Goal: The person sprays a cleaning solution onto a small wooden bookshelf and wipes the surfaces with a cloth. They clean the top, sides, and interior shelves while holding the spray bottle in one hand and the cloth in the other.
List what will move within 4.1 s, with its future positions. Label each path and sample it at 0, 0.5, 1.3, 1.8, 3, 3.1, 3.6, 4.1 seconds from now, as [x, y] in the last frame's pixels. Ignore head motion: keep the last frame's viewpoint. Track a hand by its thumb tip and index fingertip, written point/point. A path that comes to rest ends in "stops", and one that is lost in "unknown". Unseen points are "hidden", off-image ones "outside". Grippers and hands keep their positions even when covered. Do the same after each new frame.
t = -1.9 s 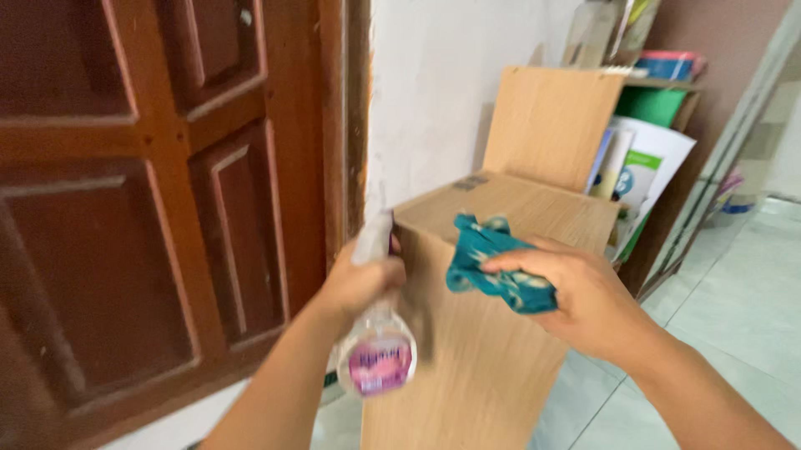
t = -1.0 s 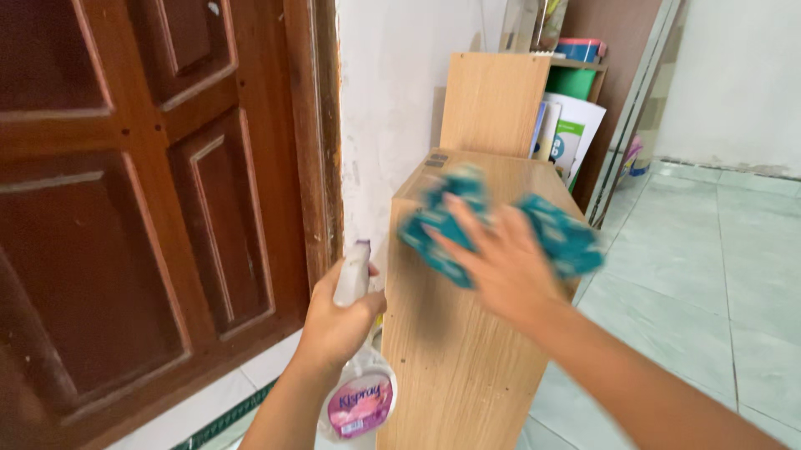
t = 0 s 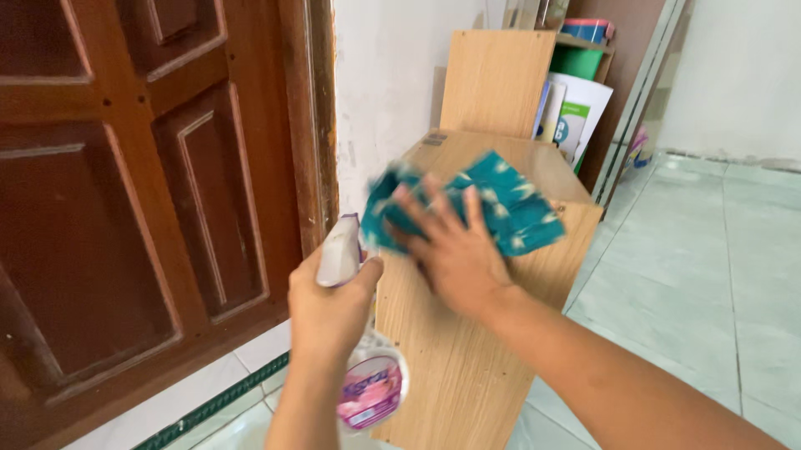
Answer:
clear spray bottle with pink label: [373, 354] [389, 351] [405, 358] [411, 364] [414, 369] [416, 370] [416, 363] [398, 382]
teal patterned cloth: [461, 210] [447, 244] [496, 235] [511, 260] [584, 226] [590, 219] [566, 209] [551, 231]
left hand: [376, 263]/[368, 255] [391, 241]/[376, 221] [416, 258]/[401, 224] [430, 272]/[414, 242] [437, 284]/[427, 256] [440, 285]/[429, 256] [435, 285]/[422, 252] [417, 299]/[407, 270]
right hand: [421, 263]/[393, 227] [424, 306]/[396, 287] [458, 307]/[432, 272] [475, 315]/[439, 290] [529, 277]/[516, 230] [523, 270]/[517, 223] [520, 256]/[526, 204] [503, 271]/[514, 221]

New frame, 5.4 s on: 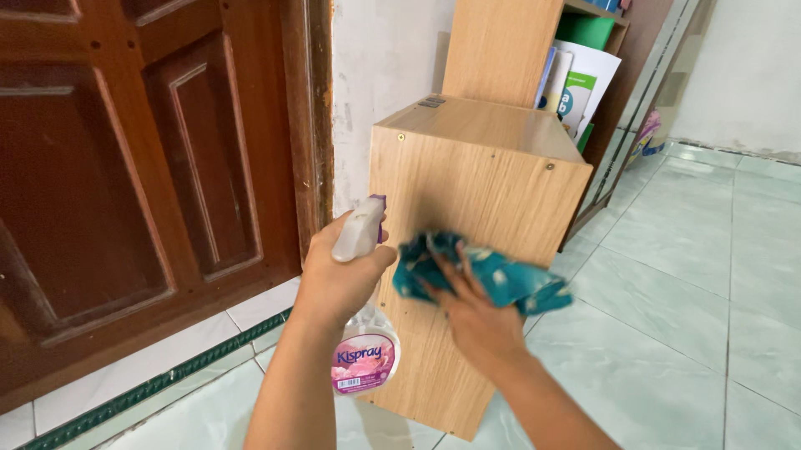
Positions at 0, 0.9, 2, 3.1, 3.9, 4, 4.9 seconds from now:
clear spray bottle with pink label: [363, 330] [343, 332] [333, 339] [347, 362] [337, 372] [339, 368] [364, 365]
teal patterned cloth: [479, 273] [453, 274] [421, 278] [431, 323] [482, 245] [481, 258] [490, 307]
left hand: [390, 252]/[383, 217] [369, 254]/[362, 227] [359, 259]/[353, 233] [366, 287]/[364, 264] [367, 304]/[365, 273] [367, 303]/[365, 268] [396, 298]/[395, 264]
right hand: [453, 309]/[422, 276] [422, 312]/[396, 281] [385, 316]/[363, 289] [391, 362]/[371, 334] [441, 292]/[421, 249] [441, 303]/[418, 257] [471, 345]/[446, 321]

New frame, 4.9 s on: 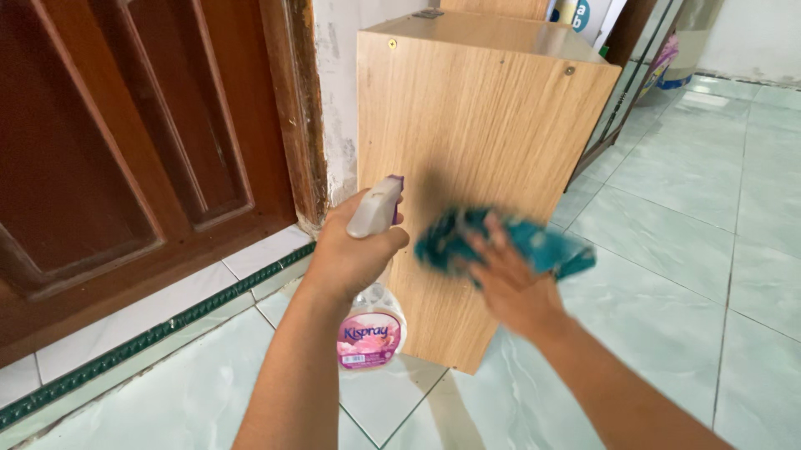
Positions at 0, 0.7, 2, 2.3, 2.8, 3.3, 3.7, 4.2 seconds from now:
clear spray bottle with pink label: [369, 307] [362, 306] [351, 324] [346, 328] [333, 333] [317, 322] [317, 317] [319, 325]
teal patterned cloth: [503, 245] [530, 157] [480, 237] [474, 251] [454, 266] [437, 287] [407, 289] [402, 279]
left hand: [401, 235]/[399, 198] [397, 246]/[394, 209] [379, 273]/[373, 239] [369, 278]/[364, 240] [354, 281]/[349, 240] [335, 273]/[327, 235] [332, 271]/[322, 232] [336, 274]/[327, 238]
right hand: [482, 285]/[455, 260] [506, 223]/[497, 171] [461, 284]/[431, 257] [459, 295]/[433, 268] [443, 295]/[418, 277] [431, 317]/[401, 306] [397, 328]/[374, 313] [388, 320]/[366, 303]

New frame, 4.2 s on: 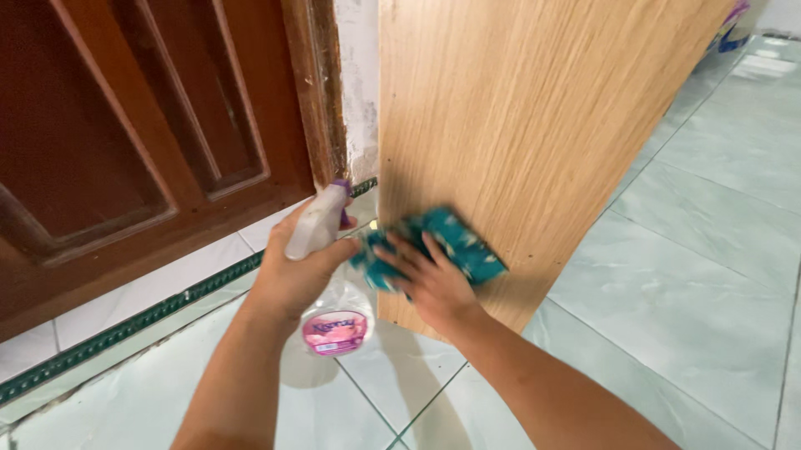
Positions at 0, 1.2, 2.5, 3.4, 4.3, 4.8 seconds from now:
clear spray bottle with pink label: [335, 297] [351, 312] [332, 341] [324, 348] [316, 354] [346, 342]
teal patterned cloth: [429, 251] [486, 284] [485, 261] [456, 310] [420, 283] [448, 301]
left hand: [356, 241]/[348, 200] [380, 254]/[378, 215] [365, 287]/[364, 247] [347, 293]/[345, 258] [340, 294]/[337, 260] [371, 281]/[368, 247]
right hand: [412, 294]/[388, 275] [481, 327]/[451, 307] [476, 301]/[451, 282] [439, 337]/[420, 318] [403, 325]/[388, 308] [440, 337]/[424, 324]

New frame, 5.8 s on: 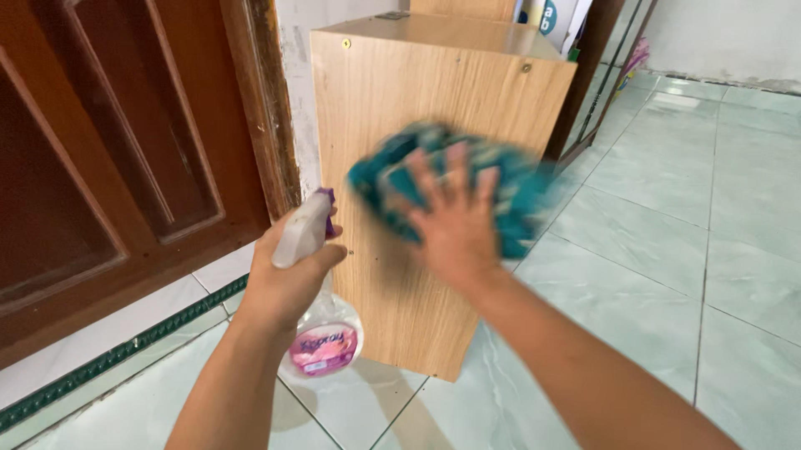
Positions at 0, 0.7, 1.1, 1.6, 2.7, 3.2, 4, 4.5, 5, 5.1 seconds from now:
clear spray bottle with pink label: [322, 314] [338, 261] [311, 240] [308, 233] [293, 287] [308, 311] [329, 334] [332, 353] [355, 348] [361, 345]
teal patterned cloth: [453, 188] [429, 244] [423, 126] [408, 107] [403, 191] [407, 214] [475, 258] [458, 269] [495, 241] [487, 198]
left hand: [341, 252]/[334, 212] [341, 179]/[327, 139] [319, 153]/[303, 105] [311, 139]/[295, 94] [298, 198]/[290, 159] [319, 227]/[312, 192] [343, 257]/[336, 223] [351, 282]/[345, 246] [375, 281]/[371, 250] [379, 281]/[374, 249]
right hand: [410, 249]/[390, 211] [412, 285]/[391, 261] [411, 176]/[369, 140] [364, 180]/[334, 126] [373, 255]/[380, 242] [367, 266]/[351, 246] [427, 291]/[408, 257] [417, 303]/[395, 265] [439, 261]/[444, 217] [447, 214]/[510, 173]

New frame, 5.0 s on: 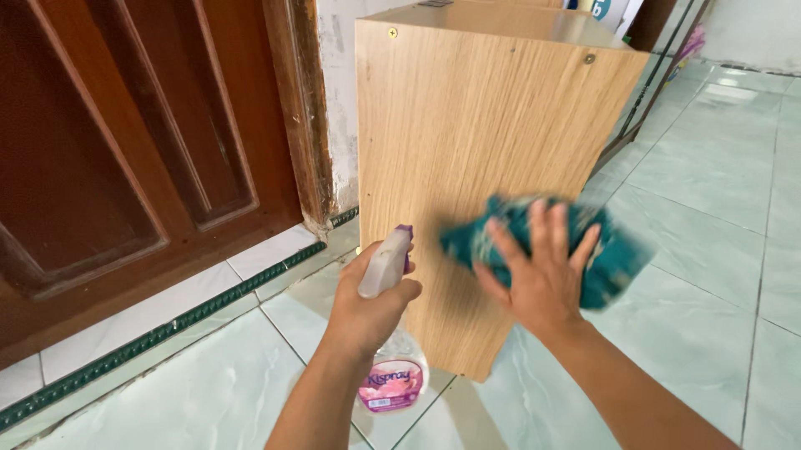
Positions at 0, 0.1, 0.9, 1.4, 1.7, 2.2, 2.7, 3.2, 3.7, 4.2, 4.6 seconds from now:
clear spray bottle with pink label: [393, 352] [399, 351] [375, 371] [374, 364] [385, 359] [400, 370] [453, 339] [443, 333] [442, 326] [446, 334] [454, 369]
teal patterned cloth: [546, 247] [543, 202] [449, 192] [421, 243] [484, 209] [481, 230] [471, 233] [482, 215] [487, 213] [472, 232] [481, 211]
left hand: [416, 284]/[412, 250] [421, 286]/[416, 250] [394, 290]/[382, 237] [386, 278]/[371, 229] [400, 279]/[388, 241] [419, 296]/[412, 259] [462, 265]/[455, 242] [447, 259]/[427, 236] [444, 259]/[391, 244] [439, 274]/[397, 245] [429, 316]/[406, 295]
right hand: [480, 263]/[492, 218] [496, 216]/[573, 177] [430, 192]/[443, 182] [417, 243]/[406, 215] [482, 217]/[489, 199] [467, 247]/[468, 225] [455, 255]/[451, 233] [469, 242]/[467, 216] [474, 242]/[470, 217] [469, 270]/[463, 228] [470, 229]/[474, 218]

